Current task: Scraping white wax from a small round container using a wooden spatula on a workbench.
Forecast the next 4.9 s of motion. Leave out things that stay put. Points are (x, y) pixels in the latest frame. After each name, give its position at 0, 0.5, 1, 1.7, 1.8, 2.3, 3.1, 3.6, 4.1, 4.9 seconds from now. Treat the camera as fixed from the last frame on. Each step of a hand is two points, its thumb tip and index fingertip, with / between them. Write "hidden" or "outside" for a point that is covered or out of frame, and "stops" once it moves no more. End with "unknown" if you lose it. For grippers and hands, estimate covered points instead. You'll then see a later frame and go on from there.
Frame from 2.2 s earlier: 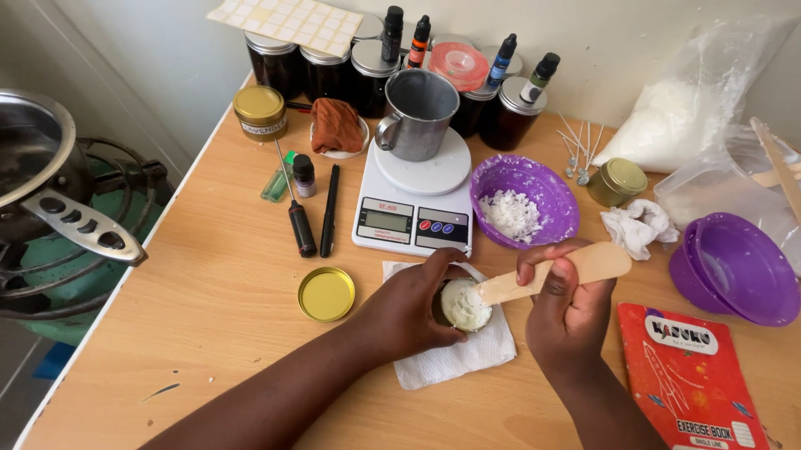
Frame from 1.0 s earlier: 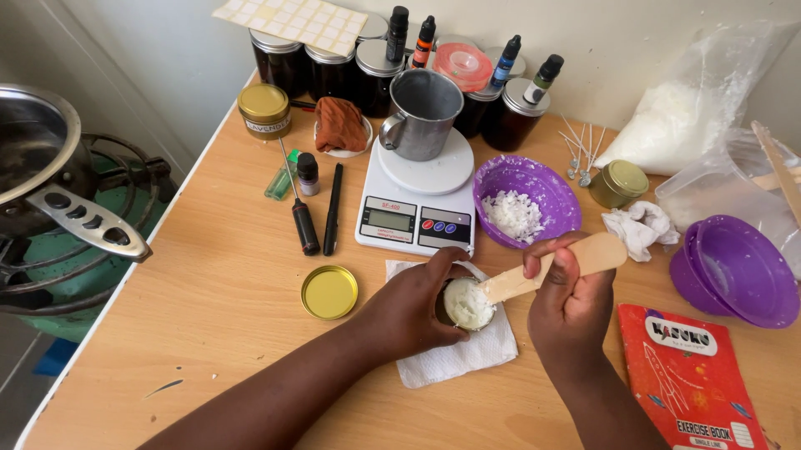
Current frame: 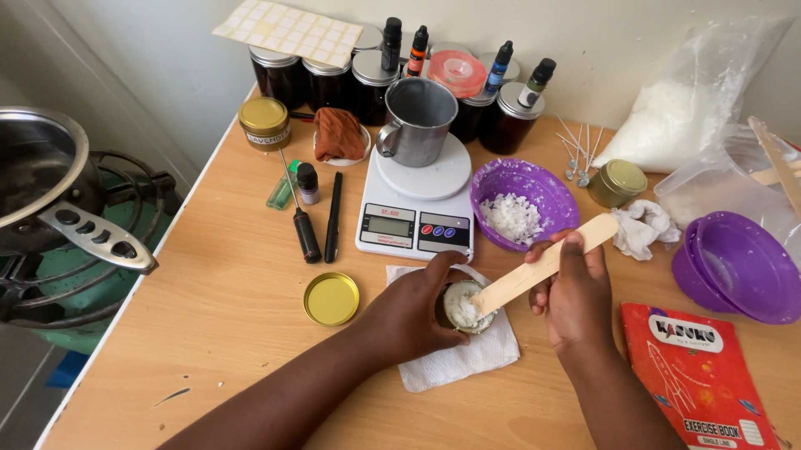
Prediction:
flat wooden spatula: (546, 265) (586, 254) (581, 228) (604, 229) (623, 228) (567, 264) (540, 260) (561, 251) (566, 251) (608, 239)
right hand: (576, 238)/(561, 237) (626, 235)/(615, 235) (597, 227)/(580, 220) (610, 221)/(607, 219) (643, 220)/(631, 216) (613, 235)/(591, 235) (564, 230)/(551, 234) (582, 226)/(572, 230) (588, 227)/(578, 230) (652, 210)/(632, 215)

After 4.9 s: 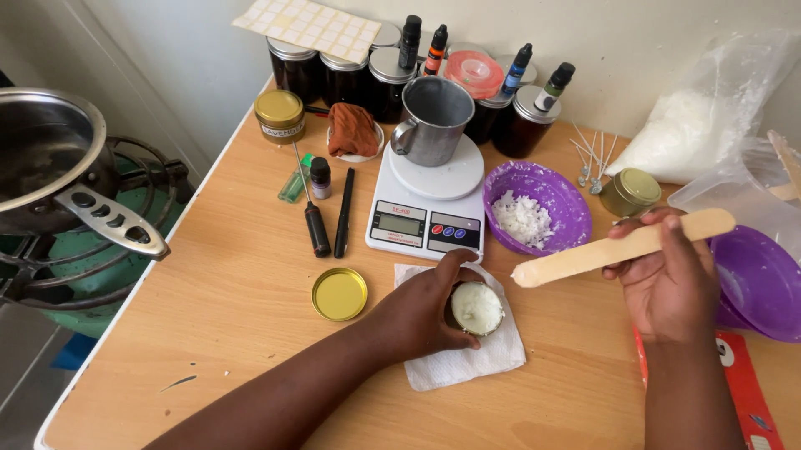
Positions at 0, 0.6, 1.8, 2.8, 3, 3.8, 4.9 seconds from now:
flat wooden spatula: (622, 247) (605, 272) (567, 291) (563, 285) (565, 276) (552, 261) (568, 287)
right hand: (669, 220)/(648, 224) (633, 269)/(625, 256) (571, 288)/(559, 287) (574, 274)/(563, 269) (578, 259)/(569, 258) (570, 234)/(555, 240) (567, 280)/(557, 276)

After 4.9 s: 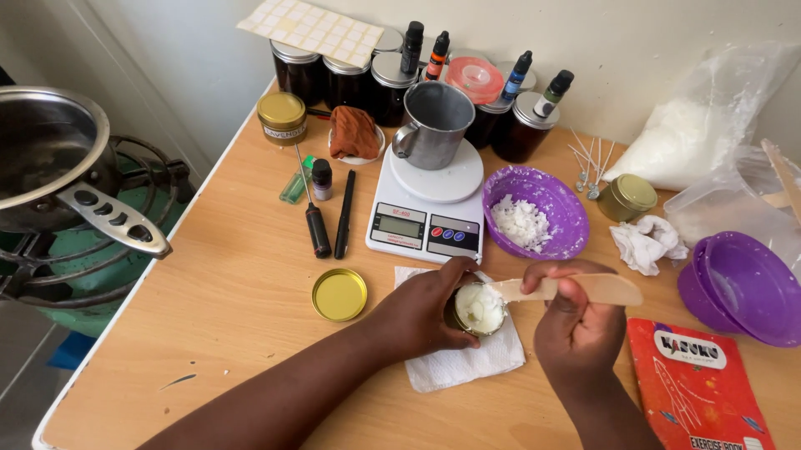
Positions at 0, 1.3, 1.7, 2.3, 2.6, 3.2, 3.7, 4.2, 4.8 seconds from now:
flat wooden spatula: (566, 290) (558, 271) (637, 241) (590, 254) (604, 246) (629, 245) (595, 266) (577, 299) (613, 273)
left hand: (475, 350)/(478, 273) (465, 349)/(475, 273) (470, 353)/(478, 269) (468, 351)/(478, 273) (473, 354)/(478, 269) (472, 354)/(479, 271) (463, 339)/(480, 259) (475, 348)/(474, 260) (476, 345)/(469, 256)
right hand: (564, 283)/(555, 280) (598, 243)/(577, 243) (670, 238)/(656, 234) (578, 246)/(564, 234) (611, 244)/(597, 231) (640, 242)/(631, 228) (634, 248)/(622, 242) (581, 294)/(577, 286) (646, 264)/(637, 256)

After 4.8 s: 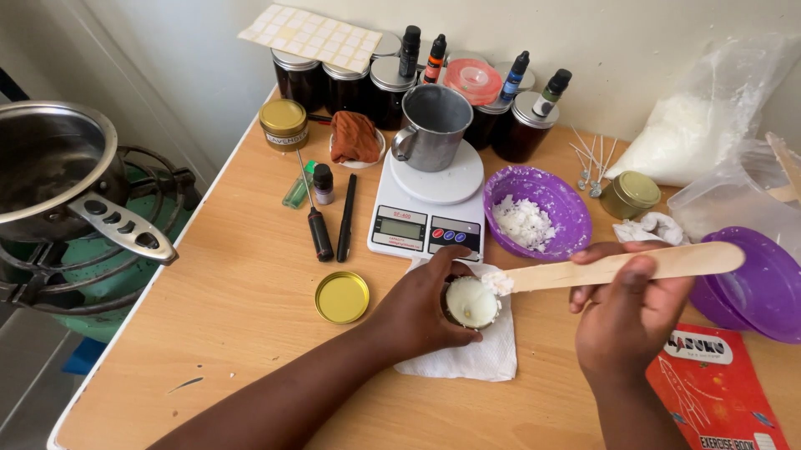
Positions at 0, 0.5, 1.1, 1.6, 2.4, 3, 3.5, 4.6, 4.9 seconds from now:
flat wooden spatula: (613, 270) (658, 267) (643, 267) (645, 266) (655, 264) (724, 261) (706, 256) (667, 261) (618, 247)
small round tin of white wax: (472, 302) (432, 250) (389, 225) (409, 235) stops
white paper napkin: (459, 329) (459, 329) (459, 329) (459, 329) (481, 325) (526, 229) (551, 167) (554, 151) (593, 92)
left hand: (478, 344)/(470, 256) (447, 276)/(414, 190) (408, 241)/(372, 173) (437, 245)/(401, 181) (454, 299)/(443, 299) (499, 201)/(481, 202) (545, 142)/(528, 128) (531, 126)/(549, 102) (560, 78)/(579, 57)
right hand: (645, 260)/(638, 253) (716, 260)/(694, 255) (693, 256)/(676, 251) (695, 256)/(678, 248) (706, 253)/(687, 250) (779, 265)/(766, 258) (748, 258)/(743, 254) (684, 278)/(686, 264) (615, 237)/(610, 240)

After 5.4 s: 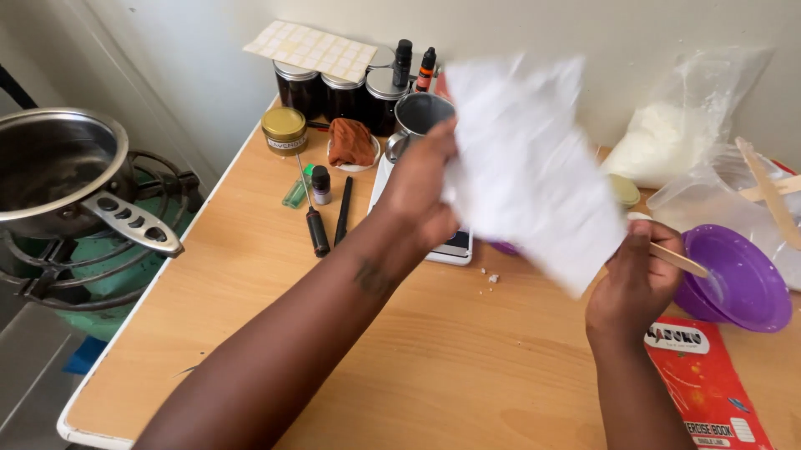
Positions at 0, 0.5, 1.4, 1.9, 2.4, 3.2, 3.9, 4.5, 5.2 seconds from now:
flat wooden spatula: (646, 246) (624, 241) (619, 238) (621, 241) (619, 243) (622, 241) (621, 242) (620, 242) (620, 231)
white paper napkin: (526, 169) (424, 336) (432, 358) (429, 354) (421, 352) (429, 360) stops
left hand: (474, 137)/(488, 110) (400, 305)/(375, 253) (416, 346)/(421, 349) (428, 293)/(432, 254) (476, 403)/(480, 334) (470, 285)/(481, 281) (478, 281)/(480, 284) (485, 292)/(487, 296) (503, 195)/(517, 182)
right hand: (644, 227)/(638, 232) (655, 233)/(636, 230) (672, 235)/(635, 228) (670, 234)/(630, 230) stops

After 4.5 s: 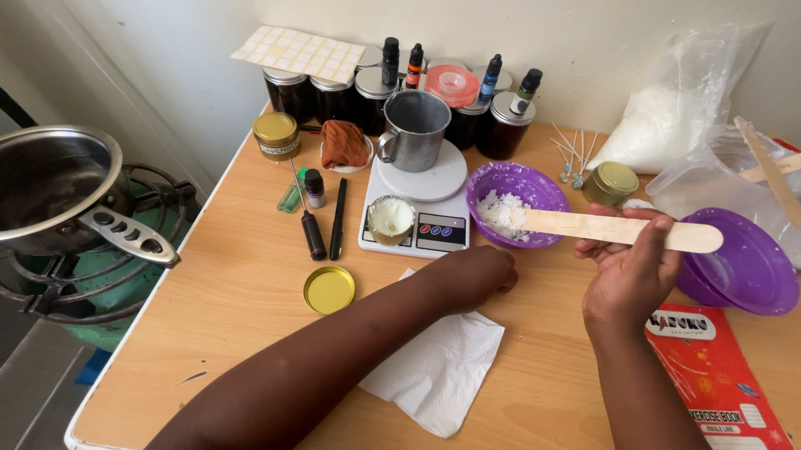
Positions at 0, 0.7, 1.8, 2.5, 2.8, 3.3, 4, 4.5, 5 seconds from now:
flat wooden spatula: (617, 229) (617, 218) (561, 220) (560, 220) (561, 221) (572, 221) (551, 248) (541, 264) (533, 254)
small round tin of white wax: (390, 220) (390, 220) (390, 220) (390, 220) (390, 220) (421, 247) (439, 295) stops
white paper napkin: (432, 356) (432, 356) (432, 356) (433, 320) stops
left hand: (486, 286)/(487, 290) (499, 187)/(513, 173) (489, 290)/(519, 252) (484, 392)/(466, 295) (415, 248)/(389, 168) (439, 275)/(394, 161) (434, 323)/(430, 227) (438, 322)/(434, 225) (438, 321)/(437, 230)
right hand: (665, 220)/(629, 220) (662, 215)/(632, 210) (554, 223)/(558, 222) (565, 224)/(564, 217) (567, 225)/(566, 220) (584, 222)/(583, 215) (617, 232)/(592, 225) (573, 252)/(572, 247) (563, 235)/(562, 234)

